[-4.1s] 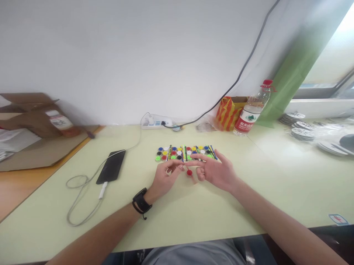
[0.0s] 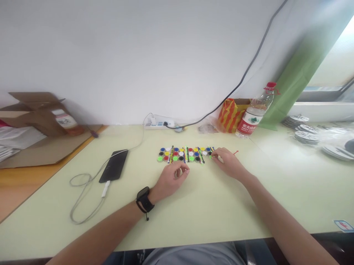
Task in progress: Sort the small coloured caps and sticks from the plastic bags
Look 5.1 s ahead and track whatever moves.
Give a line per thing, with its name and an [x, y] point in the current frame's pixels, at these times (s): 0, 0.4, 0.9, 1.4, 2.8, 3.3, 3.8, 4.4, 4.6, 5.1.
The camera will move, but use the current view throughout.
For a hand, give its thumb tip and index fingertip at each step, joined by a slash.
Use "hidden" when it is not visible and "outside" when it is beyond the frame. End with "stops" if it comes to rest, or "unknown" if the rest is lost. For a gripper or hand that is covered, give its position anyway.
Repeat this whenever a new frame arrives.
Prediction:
left hand: [187, 171]/[188, 172] [185, 166]/[185, 166] [188, 172]/[189, 172] [188, 173]/[189, 174] [191, 181]/[194, 181] [193, 186]/[195, 176] [186, 169]/[187, 164] stops
right hand: [214, 157]/[212, 159] [195, 177]/[195, 181] [216, 158]/[216, 160] [219, 159]/[219, 162] [199, 176]/[200, 178] [202, 178]/[199, 172] [213, 159]/[222, 176] [218, 155]/[215, 154] [217, 156]/[212, 154] [217, 157]/[214, 158]

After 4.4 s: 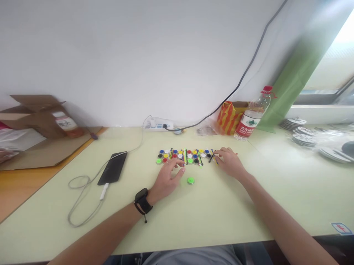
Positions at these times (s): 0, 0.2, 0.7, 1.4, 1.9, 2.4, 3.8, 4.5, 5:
green round cap: [190, 180] [190, 180] [190, 180] [190, 180] [190, 180] [190, 180] [190, 180] [194, 187] [227, 172]
green plastic stick: [190, 180] [190, 180] [190, 180] [190, 180] [190, 180] [190, 180] [190, 180] [193, 190] [227, 171]
black round cap: [209, 155] [209, 155] [209, 155] [209, 155] [210, 161] [210, 170] [192, 171] [190, 171] [187, 175]
black plastic stick: [211, 158] [211, 158] [211, 159] [215, 155] [216, 159] [216, 166] [196, 168] [194, 182] [228, 162]
right hand: [217, 157]/[214, 156] [216, 159]/[212, 156] [216, 159]/[213, 160] [219, 155]/[217, 156] [220, 158]/[219, 160] [220, 163]/[219, 166] [203, 167]/[202, 170] [198, 188]/[193, 189] [231, 171]/[231, 173]

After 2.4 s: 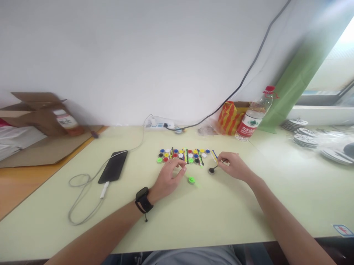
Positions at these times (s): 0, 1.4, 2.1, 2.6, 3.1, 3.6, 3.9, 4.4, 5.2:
green round cap: [191, 180] [191, 180] [194, 186] [228, 172] [233, 163] stops
green plastic stick: [191, 180] [191, 180] [194, 189] [227, 171] [233, 162] stops
black round cap: [211, 170] [193, 170] [191, 170] [187, 175] [189, 178] stops
black plastic stick: [217, 166] [196, 168] [194, 182] [229, 162] [225, 146] [188, 173] [190, 176] stops
left hand: [184, 168]/[187, 166] [186, 172]/[189, 169] [186, 176]/[196, 166] [188, 178]/[193, 172] [188, 176]/[191, 166] [187, 174]/[189, 171] [187, 175]/[189, 172] [186, 175]/[192, 176] [186, 183]/[193, 178]
right hand: [221, 163]/[220, 166] [204, 166]/[203, 170] [198, 187]/[193, 189] [231, 171]/[232, 173] [229, 153]/[227, 156] [194, 174]/[192, 177] [198, 178]/[197, 176] [196, 177]/[197, 176] [196, 175]/[197, 175]

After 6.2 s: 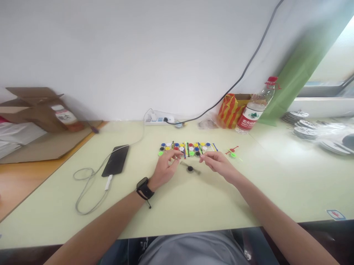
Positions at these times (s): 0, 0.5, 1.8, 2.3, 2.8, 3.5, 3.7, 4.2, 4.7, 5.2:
black round cap: [190, 169] [190, 167] [188, 161] [190, 163] [188, 160] [191, 166] [199, 160] [244, 155] [242, 153] [242, 153]
black plastic stick: [190, 168] [189, 165] [188, 162] [191, 163] [189, 163] [192, 167] [200, 163] [243, 153] stops
left hand: [177, 159]/[183, 156] [182, 160]/[185, 158] [188, 161]/[189, 160] [189, 164]/[190, 161] [187, 162]/[188, 158] [190, 170]/[190, 162] [190, 167]/[191, 160] [190, 166]/[190, 164] [191, 155]/[192, 154] [180, 124]/[195, 146]
right hand: [201, 156]/[200, 164] [194, 170]/[191, 168] [197, 165]/[206, 174] [195, 167]/[193, 164] [195, 167]/[207, 179] [192, 166]/[198, 172] [202, 160]/[206, 166] [245, 155]/[249, 160] [209, 151]/[209, 159] [180, 139]/[176, 152]

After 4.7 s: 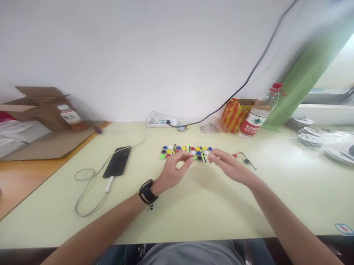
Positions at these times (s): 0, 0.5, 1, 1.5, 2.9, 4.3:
left hand: [194, 160]/[195, 159] [185, 129]/[199, 151] [190, 130]/[194, 149] [187, 134]/[193, 157] [168, 151]/[175, 146] [175, 152]/[172, 160]
right hand: [212, 157]/[212, 165] [184, 143]/[180, 156] [181, 151]/[176, 156] [192, 145]/[185, 156] [217, 152]/[215, 154] [219, 157]/[214, 155]

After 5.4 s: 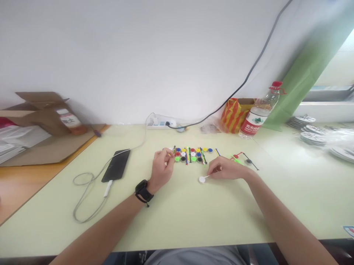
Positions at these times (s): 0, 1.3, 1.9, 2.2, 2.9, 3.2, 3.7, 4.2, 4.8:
white round cap: [202, 180] [190, 169] [190, 167] [189, 168] [192, 171] [191, 165] [189, 163] stops
white plastic stick: [207, 177] [189, 171] [186, 169] [190, 168] [194, 168] [194, 171] [192, 168] stops
left hand: [172, 157]/[174, 158] [194, 174]/[193, 169] [193, 171]/[194, 166] [192, 172]/[192, 167] [194, 174]/[193, 173] [192, 169]/[191, 164] [190, 166]/[189, 162] stops
right hand: [211, 177]/[208, 180] [201, 168]/[192, 157] [196, 168]/[190, 164] [197, 168]/[192, 163] [197, 164]/[193, 160] [199, 161]/[196, 158] [198, 164]/[208, 177] [198, 163]/[201, 141] [199, 160]/[204, 173]

